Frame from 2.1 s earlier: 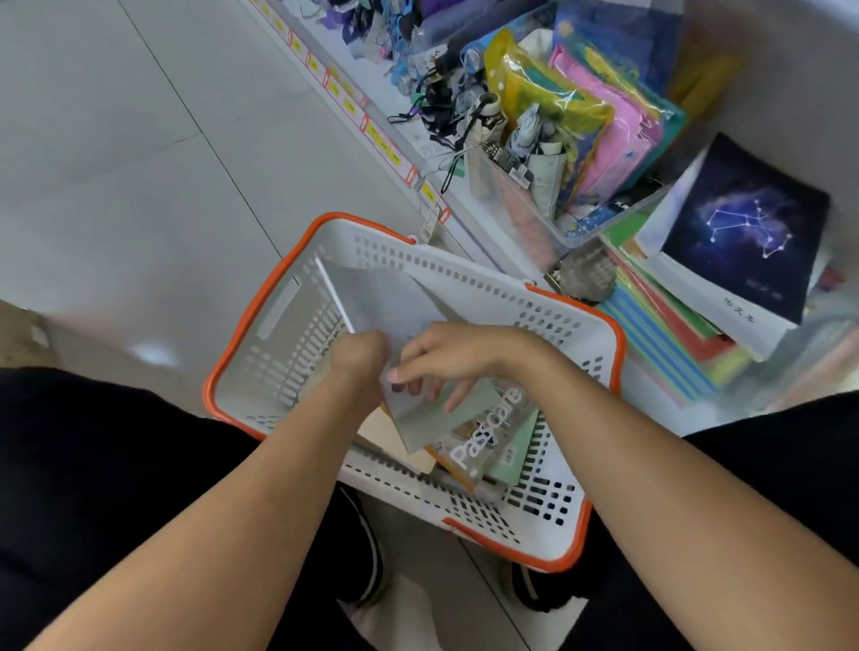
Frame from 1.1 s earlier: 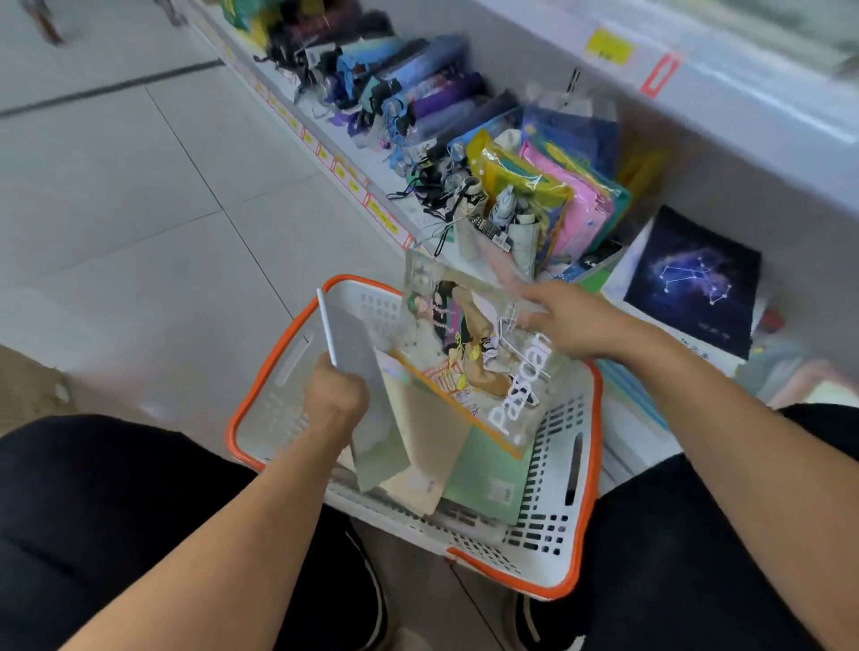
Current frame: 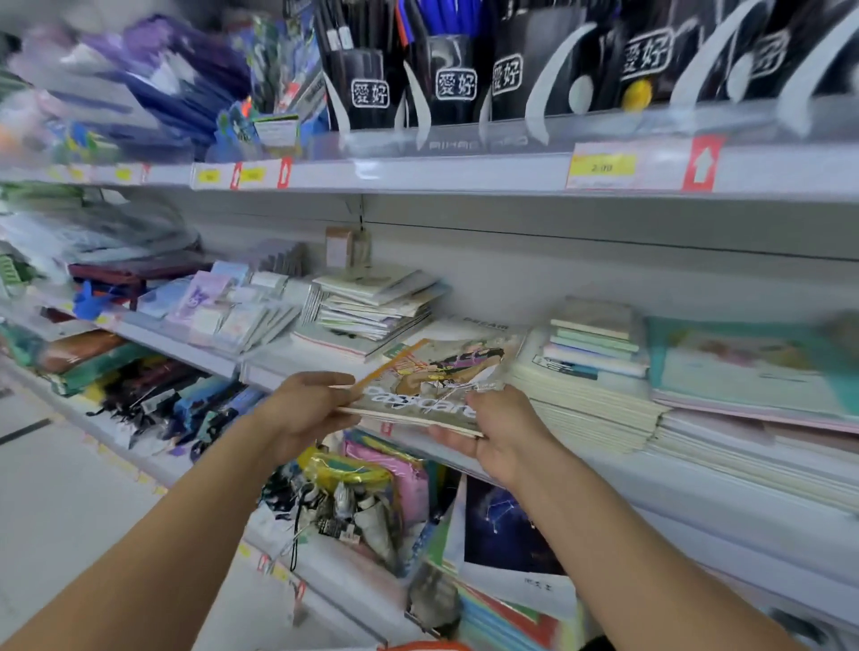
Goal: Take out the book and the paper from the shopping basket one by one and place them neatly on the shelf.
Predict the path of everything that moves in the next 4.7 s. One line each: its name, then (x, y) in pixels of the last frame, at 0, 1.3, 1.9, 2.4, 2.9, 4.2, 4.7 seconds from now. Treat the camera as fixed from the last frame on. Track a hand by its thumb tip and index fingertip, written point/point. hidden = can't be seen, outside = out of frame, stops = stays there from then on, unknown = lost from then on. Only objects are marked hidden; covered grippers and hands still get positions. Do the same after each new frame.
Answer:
anime cover notebook: (429, 378) (454, 349) (453, 348) (478, 334) stops
left hand: (357, 394)/(358, 387) (414, 375)/(388, 363) (414, 372)/(379, 354) outside outside outside outside
right hand: (461, 396)/(455, 385) (454, 398)/(466, 391) (456, 393)/(488, 372) outside outside outside outside

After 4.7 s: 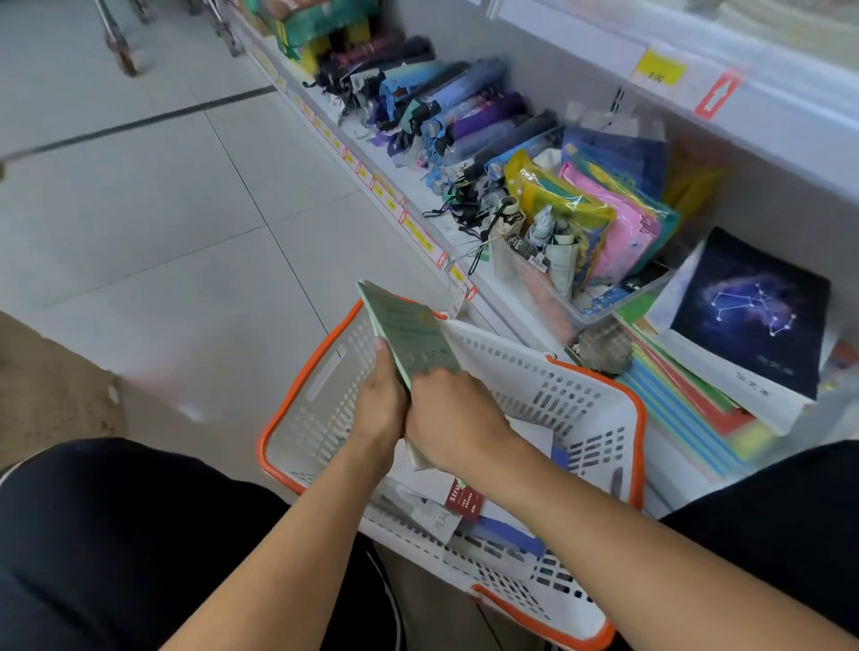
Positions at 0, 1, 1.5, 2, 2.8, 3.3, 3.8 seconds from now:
light green notebook: (413, 349) (762, 41) outside (858, 4) outside outside outside
white and red DREAM notebook: (443, 477) (443, 477) (443, 477) (443, 477) (443, 477) (443, 477) (408, 416)
left hand: (383, 332)/(428, 356) outside unknown
right hand: (425, 405)/(419, 407) outside outside outside outside (498, 448)/(509, 437) (445, 450)/(481, 400)

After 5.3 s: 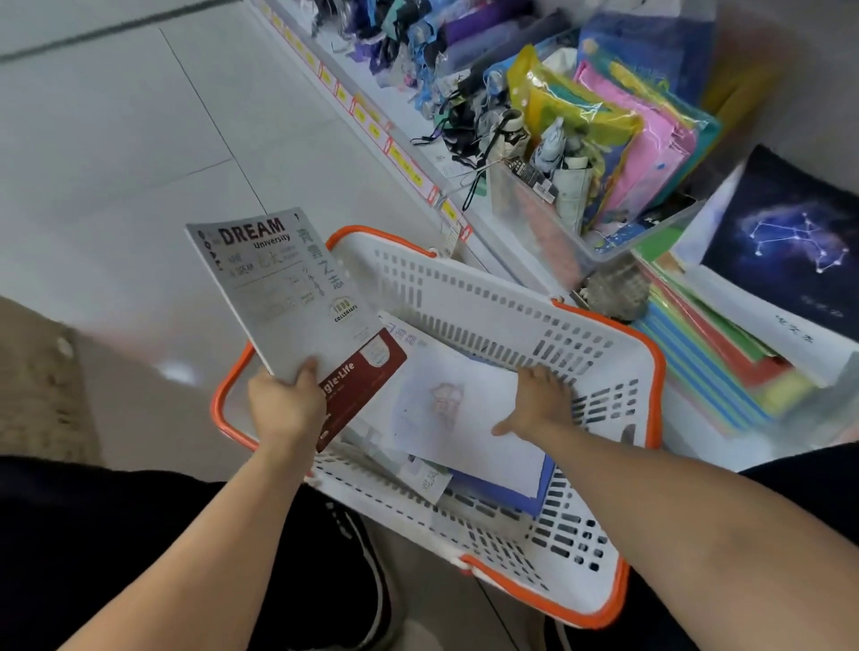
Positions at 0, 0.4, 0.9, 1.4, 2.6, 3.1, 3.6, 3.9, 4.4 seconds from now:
white and red DREAM notebook: (295, 315) (335, 316) (411, 291) hidden hidden hidden hidden hidden hidden
white notebook with house drawing: (454, 409) (445, 360) (436, 155) outside outside hidden hidden hidden hidden
white and green DREAM notebook: hidden (420, 429) (420, 429) (420, 429) (420, 429) (420, 429) (392, 382) (391, 386) (383, 379)
left hand: (310, 356)/(301, 348) (322, 356)/(310, 304) (442, 179)/(437, 165) unknown
right hand: (491, 431)/(525, 377) (474, 319)/(492, 325) (444, 282)/(424, 240) unknown

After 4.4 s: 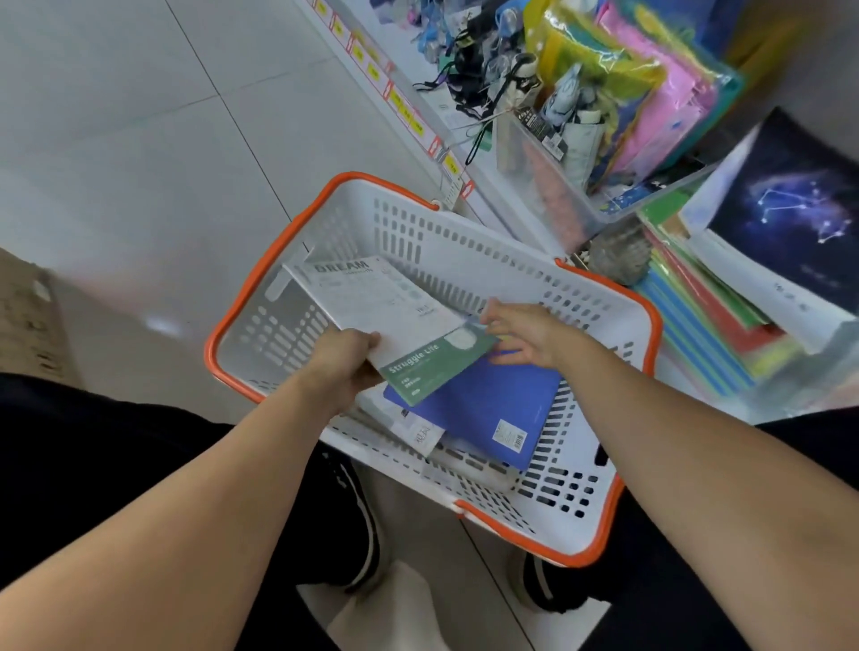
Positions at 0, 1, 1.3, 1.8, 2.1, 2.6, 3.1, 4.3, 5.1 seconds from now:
dark blue astronaut notebook: (483, 400) (412, 140) outside hidden hidden hidden hidden hidden hidden
mountain print paper pack: (405, 420) (405, 420) (405, 420) (405, 420) (405, 420) (405, 420) (405, 420) (405, 420) (413, 345)
left hand: (374, 341)/(375, 329) (387, 133)/(412, 176) outside unknown
right hand: (485, 311)/(481, 323) (423, 240)/(427, 219) outside unknown

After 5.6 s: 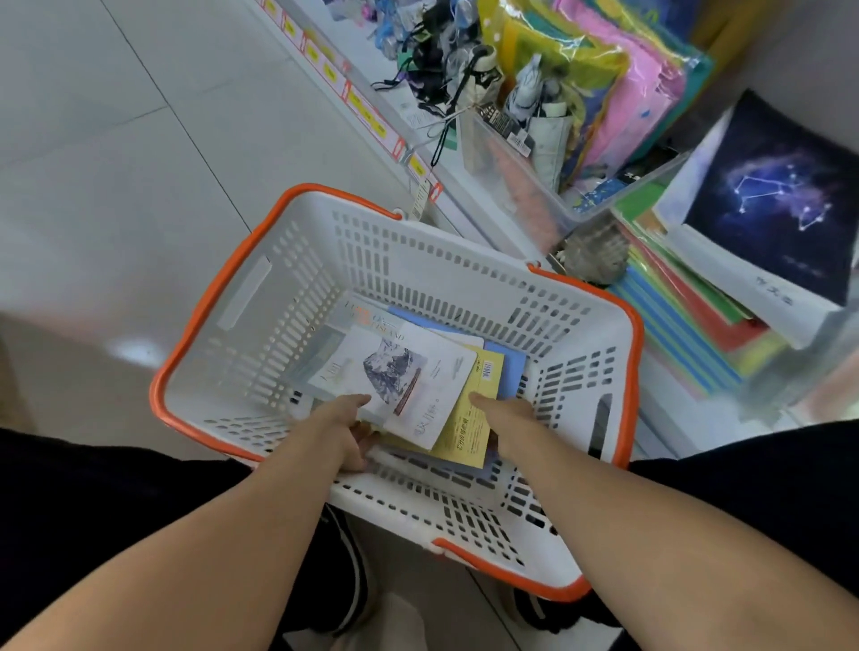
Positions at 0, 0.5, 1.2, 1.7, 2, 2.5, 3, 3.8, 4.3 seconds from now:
mountain print paper pack: (392, 373) (390, 326) hidden hidden hidden hidden hidden hidden hidden
yellow notebook: (470, 409) (501, 358) hidden hidden hidden hidden hidden hidden hidden
left hand: (379, 397)/(375, 417) (337, 342)/(352, 336) unknown
right hand: (463, 395)/(478, 408) (496, 320)/(510, 316) unknown

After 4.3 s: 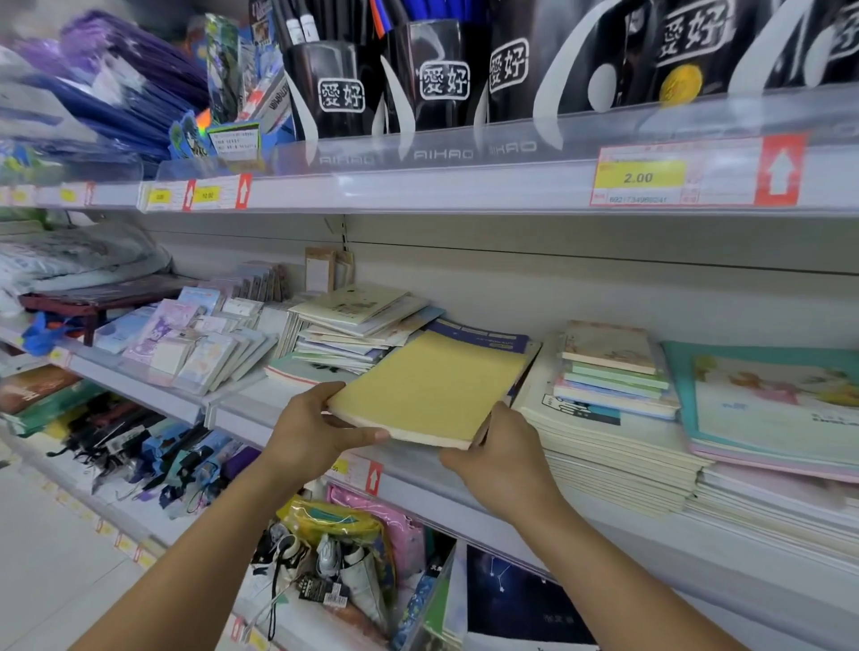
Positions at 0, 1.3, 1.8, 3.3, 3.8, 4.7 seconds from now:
yellow notebook: (432, 384) (485, 355) (482, 355) hidden hidden (474, 336)
left hand: (385, 439)/(365, 395) (352, 389)/(336, 375) (340, 400)/(331, 386) outside outside outside
right hand: (432, 455)/(455, 422) (358, 358)/(399, 353) (372, 359)/(388, 354) outside outside outside/(310, 568)

